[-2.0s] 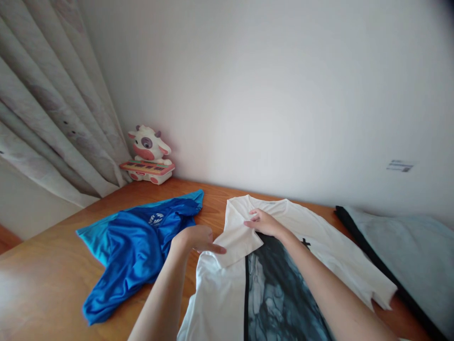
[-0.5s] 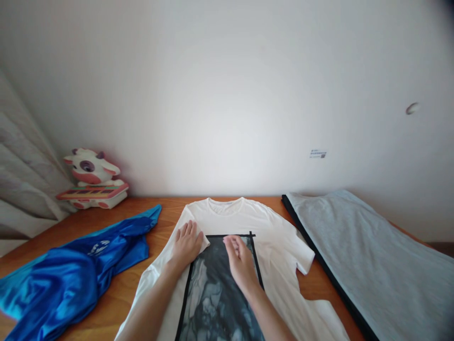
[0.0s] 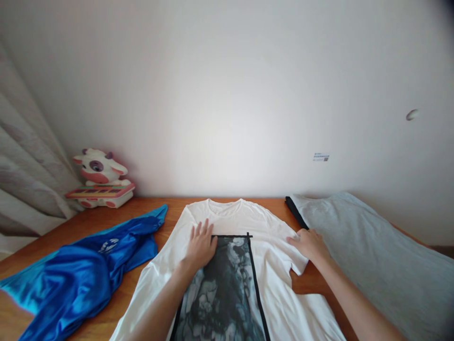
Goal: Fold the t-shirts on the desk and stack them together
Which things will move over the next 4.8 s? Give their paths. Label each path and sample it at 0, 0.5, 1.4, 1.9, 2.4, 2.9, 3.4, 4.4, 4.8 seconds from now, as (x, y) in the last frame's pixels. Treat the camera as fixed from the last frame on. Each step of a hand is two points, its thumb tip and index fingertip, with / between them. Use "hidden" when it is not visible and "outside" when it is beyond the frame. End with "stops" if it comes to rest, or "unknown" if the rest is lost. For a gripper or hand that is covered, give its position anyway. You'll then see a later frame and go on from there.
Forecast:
white t-shirt with dark print: (223, 284) (220, 284) (220, 287) (224, 290) (224, 291) (221, 284) (225, 271) (222, 273) (226, 277)
left hand: (214, 238)/(213, 226) (302, 301)/(294, 266) (252, 232)/(247, 224) (249, 236)/(246, 224) (250, 238)/(247, 225) (248, 224)/(245, 220) unknown
right hand: (289, 237)/(294, 239) (291, 224)/(295, 225) (268, 263)/(271, 239) (294, 268)/(285, 255) (294, 264)/(290, 265) (295, 268)/(285, 257) (293, 266)/(286, 263) (294, 265)/(289, 264) (288, 273)/(284, 271)

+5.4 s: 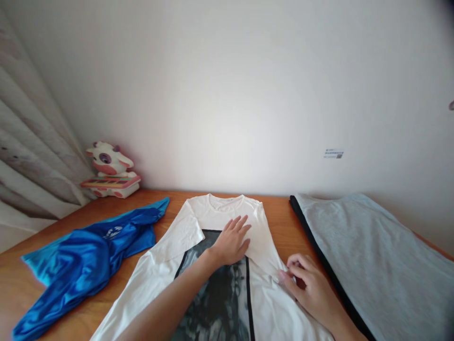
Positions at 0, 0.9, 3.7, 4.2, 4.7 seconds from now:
white t-shirt with dark print: (216, 279) (225, 270) (228, 260) (222, 291) (228, 277)
left hand: (246, 237)/(251, 225) (197, 208)/(199, 202) (152, 300)/(143, 307) (92, 281)/(99, 272) (139, 300)/(146, 265)
right hand: (282, 271)/(286, 280) (246, 210)/(253, 204) (300, 328)/(310, 336) unknown

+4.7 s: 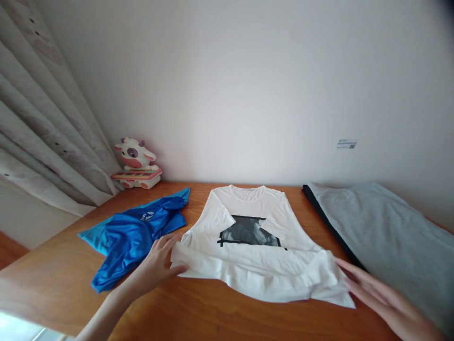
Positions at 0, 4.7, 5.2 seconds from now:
white t-shirt with dark print: (254, 248) (248, 272) (249, 264)
left hand: (184, 263)/(184, 238) (180, 234)/(177, 236) (207, 219)/(206, 217)

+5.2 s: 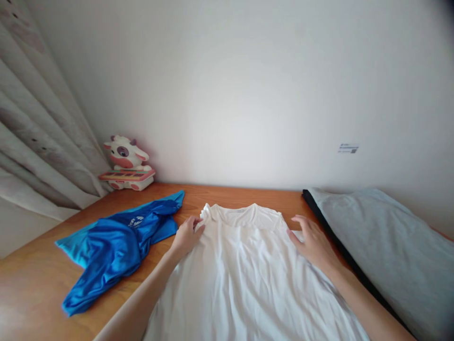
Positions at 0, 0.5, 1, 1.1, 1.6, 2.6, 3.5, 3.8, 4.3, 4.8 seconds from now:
white t-shirt with dark print: (247, 277) (249, 275) (249, 275) (250, 274) (251, 276) (255, 264) (251, 277) (251, 278) (250, 266) (250, 262)
left hand: (201, 226)/(200, 223) (197, 227)/(199, 219) (203, 226)/(201, 222) (199, 225)/(199, 222) (192, 228)/(191, 229) (213, 202)/(214, 204) (170, 259)/(198, 248) (176, 255)/(189, 256) (183, 198)/(183, 202) (197, 201)/(193, 204)
right hand: (288, 230)/(289, 223) (277, 230)/(276, 220) (306, 244)/(319, 248) (310, 243)/(322, 248) (323, 250)/(322, 247) (304, 240)/(300, 242) (307, 239)/(302, 239) (308, 242)/(304, 240) (305, 215)/(305, 216) (293, 207)/(293, 212)

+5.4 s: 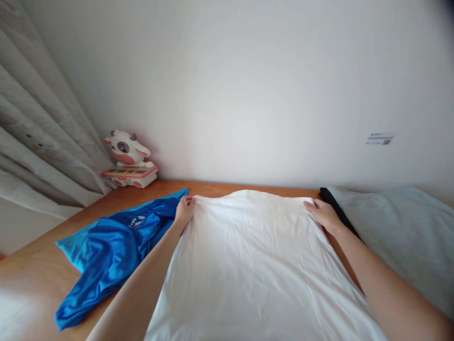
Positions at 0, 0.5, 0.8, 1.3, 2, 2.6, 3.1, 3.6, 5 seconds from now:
white t-shirt with dark print: (257, 265) (255, 268) (258, 268) (260, 276) (264, 285) (264, 277) (264, 283) (266, 288) (267, 294)
left hand: (195, 195)/(192, 197) (212, 202)/(213, 195) (248, 224)/(247, 217) (220, 229)/(217, 216) (240, 229)/(238, 226) (229, 229)/(224, 216) (216, 227)/(212, 214) (212, 224)/(210, 214) (255, 254)/(250, 233)
right hand: (305, 202)/(304, 204) (290, 203)/(290, 199) (264, 222)/(261, 218) (291, 235)/(294, 222) (279, 234)/(278, 228) (287, 234)/(290, 221) (295, 235)/(301, 222) (304, 234)/(307, 222) (273, 245)/(269, 233)

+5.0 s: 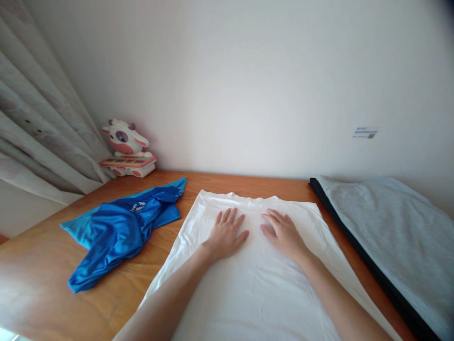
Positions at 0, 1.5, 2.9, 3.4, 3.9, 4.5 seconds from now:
white t-shirt with dark print: (257, 265) (253, 257) (273, 252) (440, 254) (403, 268) outside
left hand: (247, 232)/(244, 216) (212, 206)/(210, 201) unknown
right hand: (264, 225)/(261, 216) (297, 214)/(300, 210) (335, 245)/(328, 246) outside outside unknown

